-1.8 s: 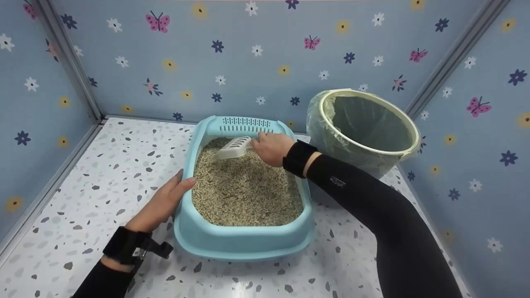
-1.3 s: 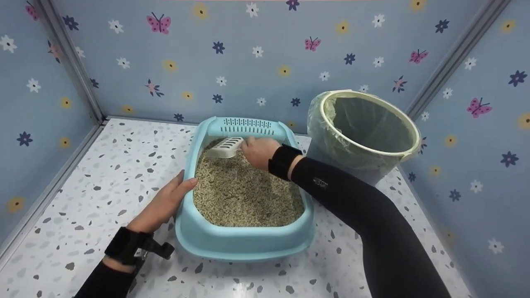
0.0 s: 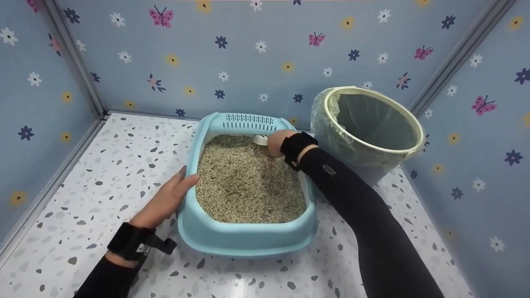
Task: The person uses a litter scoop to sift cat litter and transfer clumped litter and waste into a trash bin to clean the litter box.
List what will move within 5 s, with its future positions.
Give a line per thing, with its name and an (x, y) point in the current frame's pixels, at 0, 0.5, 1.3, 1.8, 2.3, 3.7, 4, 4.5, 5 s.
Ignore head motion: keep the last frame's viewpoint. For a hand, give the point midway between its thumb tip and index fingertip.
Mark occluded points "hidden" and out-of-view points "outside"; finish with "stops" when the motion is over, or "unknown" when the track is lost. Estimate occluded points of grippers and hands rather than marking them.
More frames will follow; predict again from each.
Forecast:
white slotted litter scoop: (262, 141) (263, 142) (265, 143) (269, 149) (266, 153) (269, 163) (265, 163) (248, 169) (238, 171)

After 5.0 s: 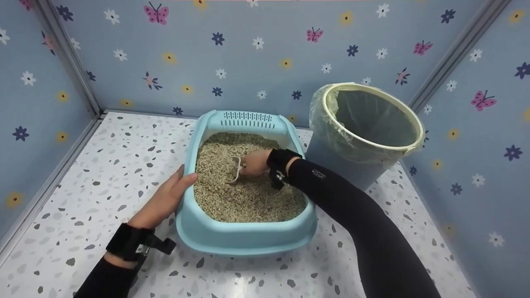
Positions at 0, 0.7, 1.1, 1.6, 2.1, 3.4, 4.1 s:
white slotted litter scoop: (237, 169) (220, 164) (227, 155) (243, 147) (259, 150) (279, 157) (281, 168)
right hand: (240, 168) (237, 162) (246, 154) (264, 149) (283, 154) (297, 163) (296, 169)

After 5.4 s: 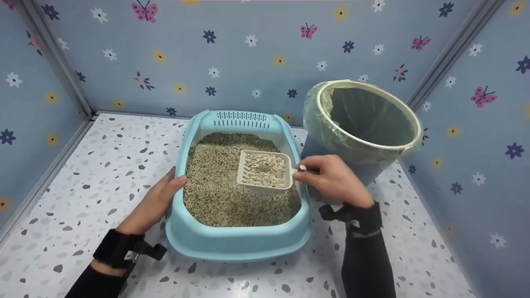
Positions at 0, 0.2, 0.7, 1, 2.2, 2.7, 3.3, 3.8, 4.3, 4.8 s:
white slotted litter scoop: (269, 171) (262, 173) (272, 173) (272, 174) (269, 176) (281, 184) (273, 175) (274, 180) (280, 180) (285, 180)

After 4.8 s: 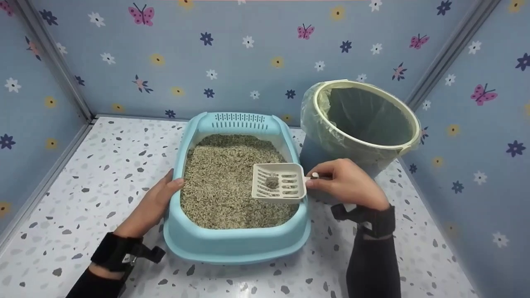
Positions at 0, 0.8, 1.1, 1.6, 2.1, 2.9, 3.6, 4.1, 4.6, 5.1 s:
white slotted litter scoop: (283, 181) (270, 184) (267, 182) (274, 167) (303, 127) (360, 96) (360, 99) (357, 106) (356, 114) (357, 107)
right hand: (294, 180) (286, 183) (285, 182) (294, 169) (327, 135) (374, 111) (382, 117) stops

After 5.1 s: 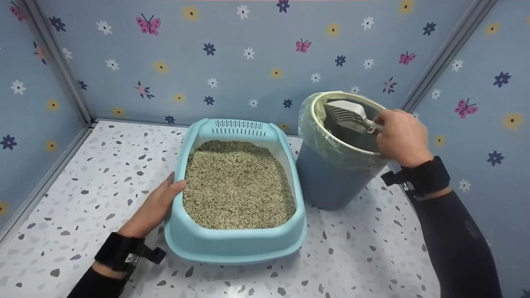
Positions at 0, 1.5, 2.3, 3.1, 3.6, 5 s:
white slotted litter scoop: (351, 117) (264, 141) (242, 178) (243, 188) stops
left hand: (175, 169) (175, 169) (175, 169) (175, 170) (175, 170) (183, 200)
right hand: (375, 127) (284, 147) (256, 174) (283, 159) (294, 172) (293, 184)

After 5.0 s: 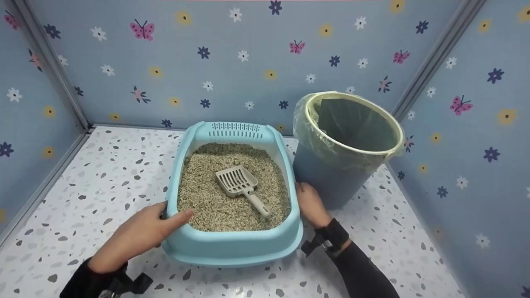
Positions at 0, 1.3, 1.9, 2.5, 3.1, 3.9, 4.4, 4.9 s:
light blue litter box: (233, 195) (220, 195) (216, 196) (210, 196) (210, 196) (208, 196) (211, 195) (213, 195)
left hand: (179, 204) (153, 197) (135, 193) (127, 182) (127, 198) (131, 193) (131, 189) (134, 200)
right hand: (290, 184) (282, 187) (281, 180) (275, 191) (283, 180) (292, 181) (294, 189) (297, 179)

